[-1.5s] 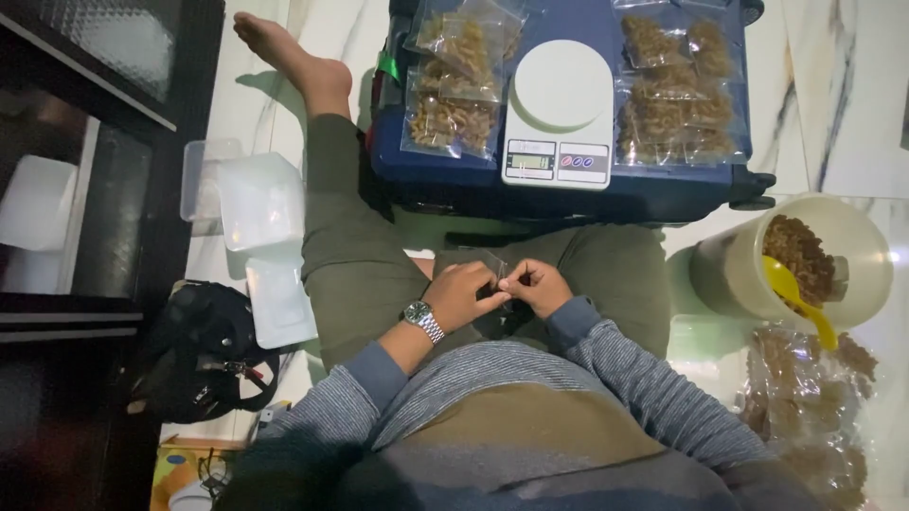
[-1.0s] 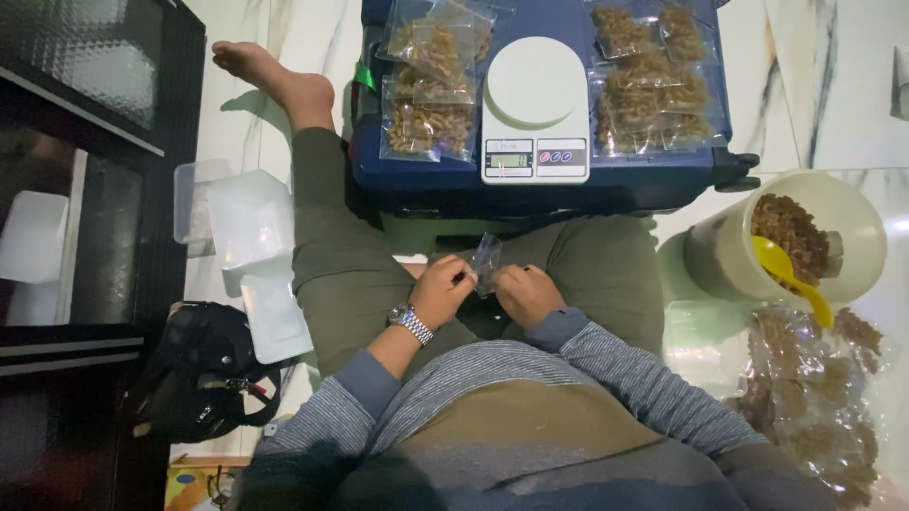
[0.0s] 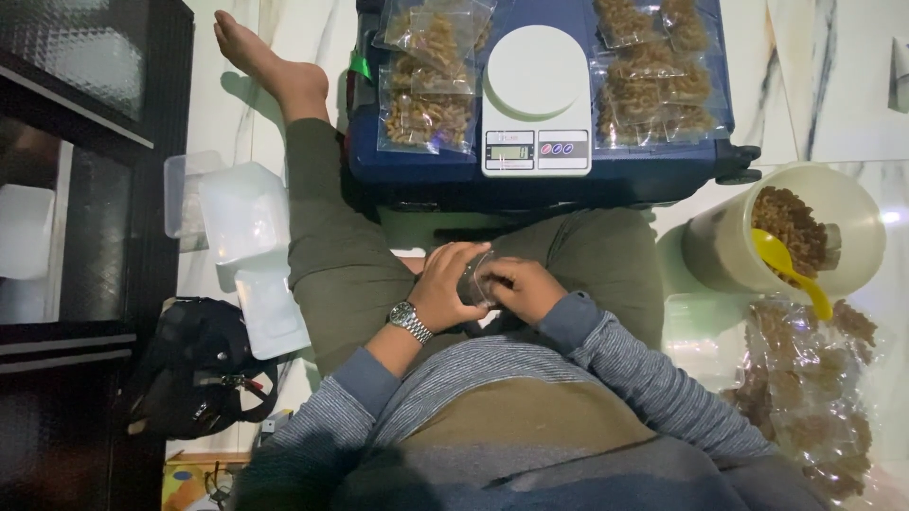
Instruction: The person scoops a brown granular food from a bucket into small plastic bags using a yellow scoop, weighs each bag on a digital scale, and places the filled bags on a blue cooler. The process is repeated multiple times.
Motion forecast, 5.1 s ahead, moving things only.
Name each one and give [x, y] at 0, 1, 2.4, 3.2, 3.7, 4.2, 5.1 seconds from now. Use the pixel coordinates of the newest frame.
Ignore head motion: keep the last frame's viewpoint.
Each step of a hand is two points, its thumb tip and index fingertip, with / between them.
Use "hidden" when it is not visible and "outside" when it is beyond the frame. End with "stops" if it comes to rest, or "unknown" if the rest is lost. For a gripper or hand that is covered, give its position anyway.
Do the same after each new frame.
yellow plastic scoop: [784, 264] [784, 264] [784, 264] [790, 257] [777, 235] [817, 248] [820, 260]
small clear zip bag: [480, 280] [474, 284] [470, 274] [462, 274] [456, 273] [461, 267] [463, 266]
left hand: [487, 309]/[488, 247] [488, 306]/[489, 253] [488, 291]/[473, 249] [477, 293]/[465, 250] [471, 292]/[452, 245] [478, 286]/[457, 243] [479, 284]/[462, 241]
right hand: [488, 283]/[474, 272] [495, 292]/[473, 271] [594, 237]/[593, 220] [839, 285]/[830, 293] [800, 248]/[806, 250] [839, 272]/[846, 272] [837, 291]/[844, 292]

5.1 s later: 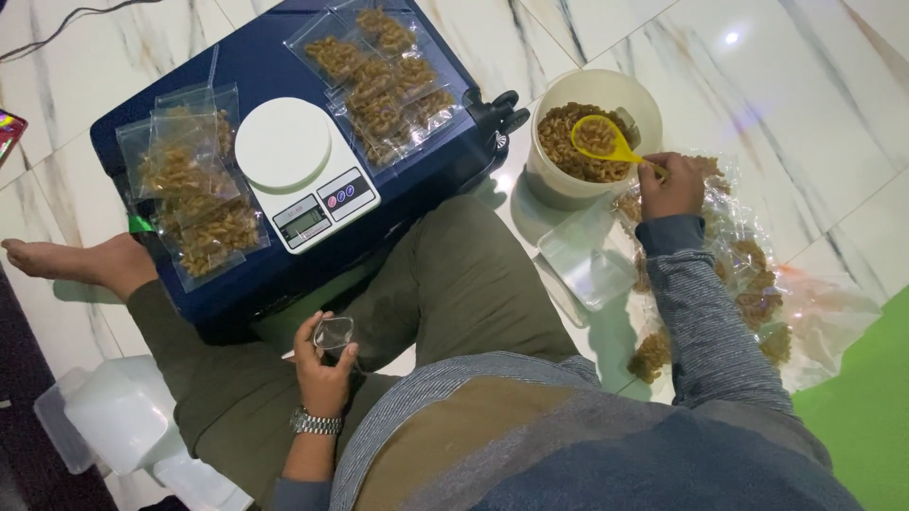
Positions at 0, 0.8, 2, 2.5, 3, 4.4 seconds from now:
yellow plastic scoop: [616, 148] [615, 149] [362, 314] [343, 329] [315, 343] [589, 165]
small clear zip bag: [334, 338] [334, 338] [327, 349] [320, 356] [311, 352] [337, 349]
left hand: [359, 343]/[319, 317] [359, 345]/[319, 318] [372, 353]/[323, 321] [371, 352]/[319, 319] [360, 351]/[304, 325] [341, 342]/[343, 341]
right hand: [642, 165]/[647, 162] [641, 169]/[648, 166] [412, 295]/[410, 290] [391, 320]/[389, 314] [375, 337]/[358, 333] [597, 165]/[606, 139]

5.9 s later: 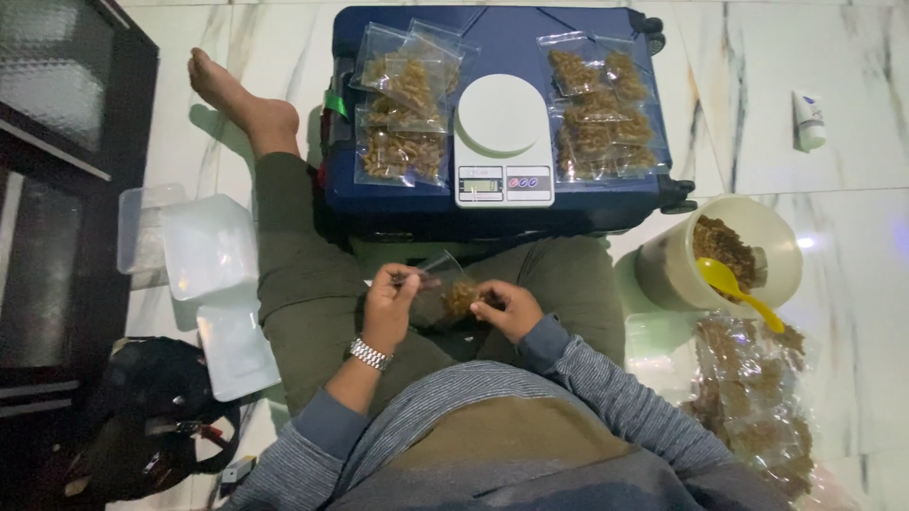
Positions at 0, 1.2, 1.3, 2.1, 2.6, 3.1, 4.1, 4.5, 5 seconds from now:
small clear zip bag: [449, 287] [501, 123] [501, 123] [501, 123] [502, 117] [509, 45] [455, 41] stops
left hand: [417, 278]/[415, 275] [437, 290]/[433, 281] [437, 289]/[434, 280] [448, 300]/[445, 289] [448, 301]/[444, 291] [451, 299]/[447, 290] [452, 300]/[448, 291] [454, 300]/[451, 290] [466, 309]/[459, 301]
right hand: [472, 306]/[472, 295] [545, 136]/[563, 119] [562, 179]/[569, 164] [550, 235]/[552, 230] [509, 138]/[543, 110] [521, 60]/[515, 43] [470, 145]/[472, 119] [652, 322]/[657, 313] [660, 355]/[682, 331]

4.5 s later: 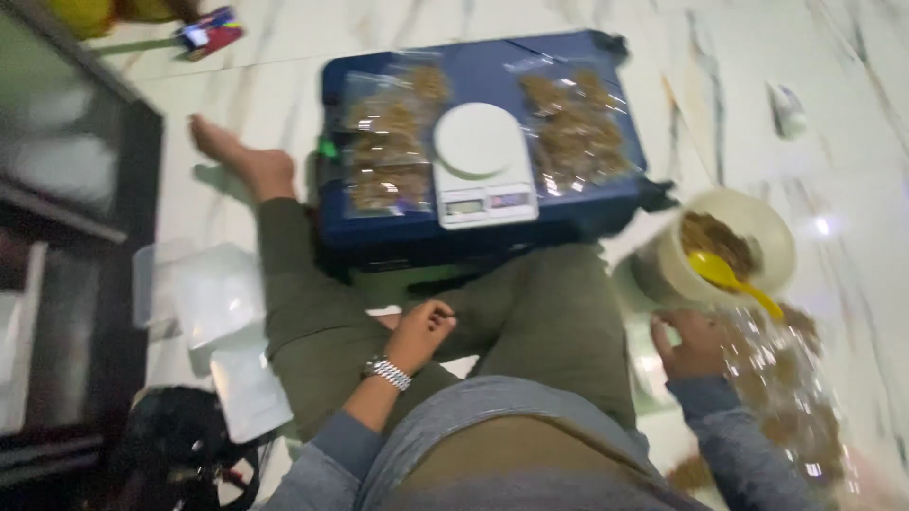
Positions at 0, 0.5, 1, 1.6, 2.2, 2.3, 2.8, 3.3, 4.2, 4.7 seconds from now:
small clear zip bag: hidden hidden hidden [677, 346] [574, 286] [510, 298] [456, 306] [449, 295] [465, 302] [471, 327]
left hand: [452, 320]/[449, 310] [465, 328]/[458, 321] [472, 325]/[463, 319] [469, 325]/[463, 320] [464, 316]/[459, 314] [454, 311]/[450, 312] [481, 338]/[465, 334] [469, 334]/[463, 330] [464, 329]/[459, 328] [485, 356]/[470, 299]
right hand: [652, 322]/[656, 312] [668, 355]/[687, 328] [666, 351]/[683, 319] [676, 353]/[695, 331] [614, 304]/[611, 292] [552, 310]/[547, 301] [470, 317]/[472, 313] [467, 328]/[471, 321] [481, 326]/[469, 317] [480, 327]/[468, 323]

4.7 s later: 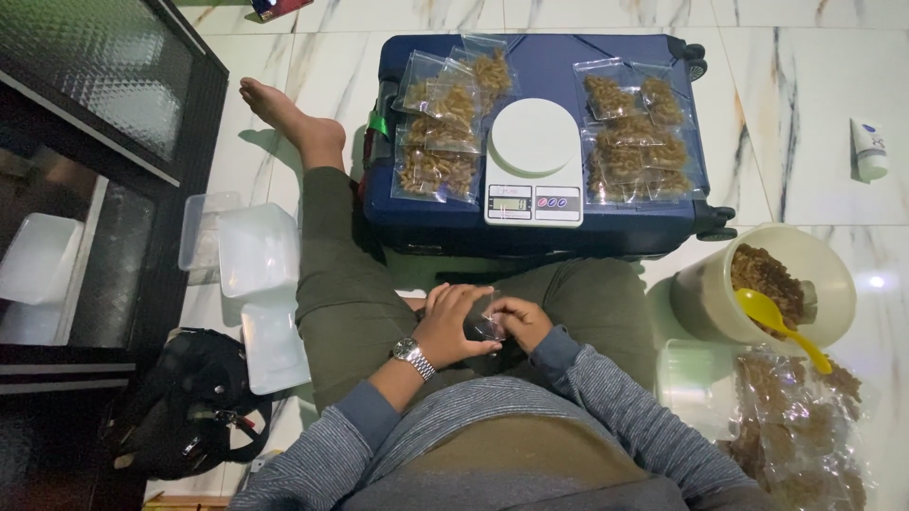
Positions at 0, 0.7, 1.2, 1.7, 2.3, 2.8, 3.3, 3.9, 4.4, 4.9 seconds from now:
yellow plastic scoop: [775, 321] [775, 321] [775, 321] [762, 307] [782, 301] [747, 287] [786, 303] [793, 311] [805, 304] [613, 284]
small clear zip bag: [487, 317] [484, 321] [485, 310] [476, 308] [467, 302] stops
left hand: [496, 347]/[491, 290] [497, 340]/[493, 293] [490, 325]/[486, 288] [486, 328]/[477, 283] [479, 324]/[468, 277] [478, 328]/[470, 276] [478, 323]/[468, 275] [477, 326]/[464, 276] [474, 318]/[459, 273] [481, 324]/[465, 268]
right hand: [495, 319]/[484, 312] [503, 320]/[482, 304] [508, 305]/[498, 292] [760, 273]/[785, 277] [814, 323]/[817, 326] [771, 301]/[770, 300] [821, 338]/[818, 336] [817, 348]/[822, 346] [830, 343]/[835, 339] [656, 305]/[662, 298]

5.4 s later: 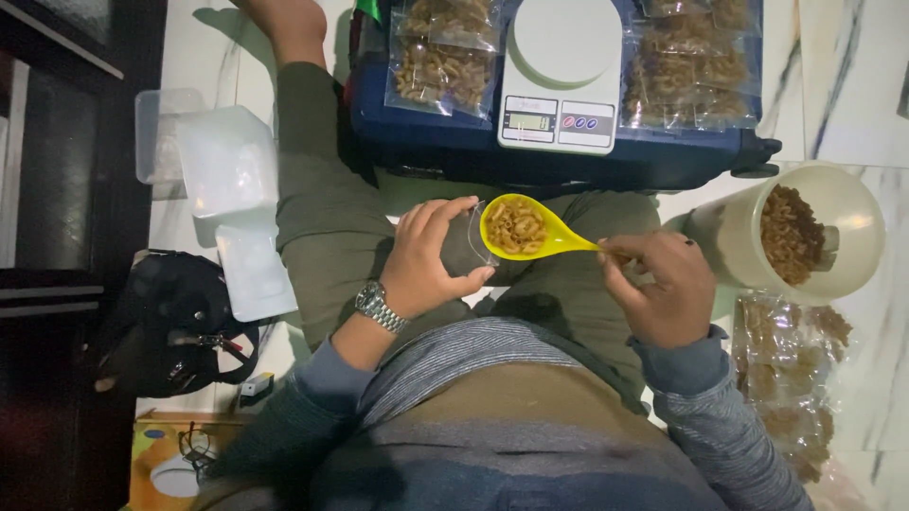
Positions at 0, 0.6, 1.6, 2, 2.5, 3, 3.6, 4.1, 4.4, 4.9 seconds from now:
yellow plastic scoop: [547, 236] [540, 222] [785, 251] [802, 265] stops
small clear zip bag: [470, 241] [480, 228] [461, 229] [521, 228] [541, 237] [544, 253] [543, 256] [533, 258] [526, 270] [661, 124]
left hand: [486, 275]/[475, 202] [509, 259]/[467, 187] [463, 203]/[449, 190] [499, 235]/[502, 234] [522, 238]/[526, 227] [533, 255]/[529, 239] [532, 256]/[528, 241] [511, 264]/[507, 257] [506, 270]/[504, 266] [446, 248]/[442, 226]
right hand: [609, 255]/[602, 248] [601, 260]/[596, 251] [817, 258]/[823, 275] [725, 220]/[736, 213] [555, 245]/[559, 231] [556, 260]/[562, 252] [549, 260]/[553, 249] [552, 266]/[557, 244] [540, 279]/[543, 265] [696, 115]/[722, 95]

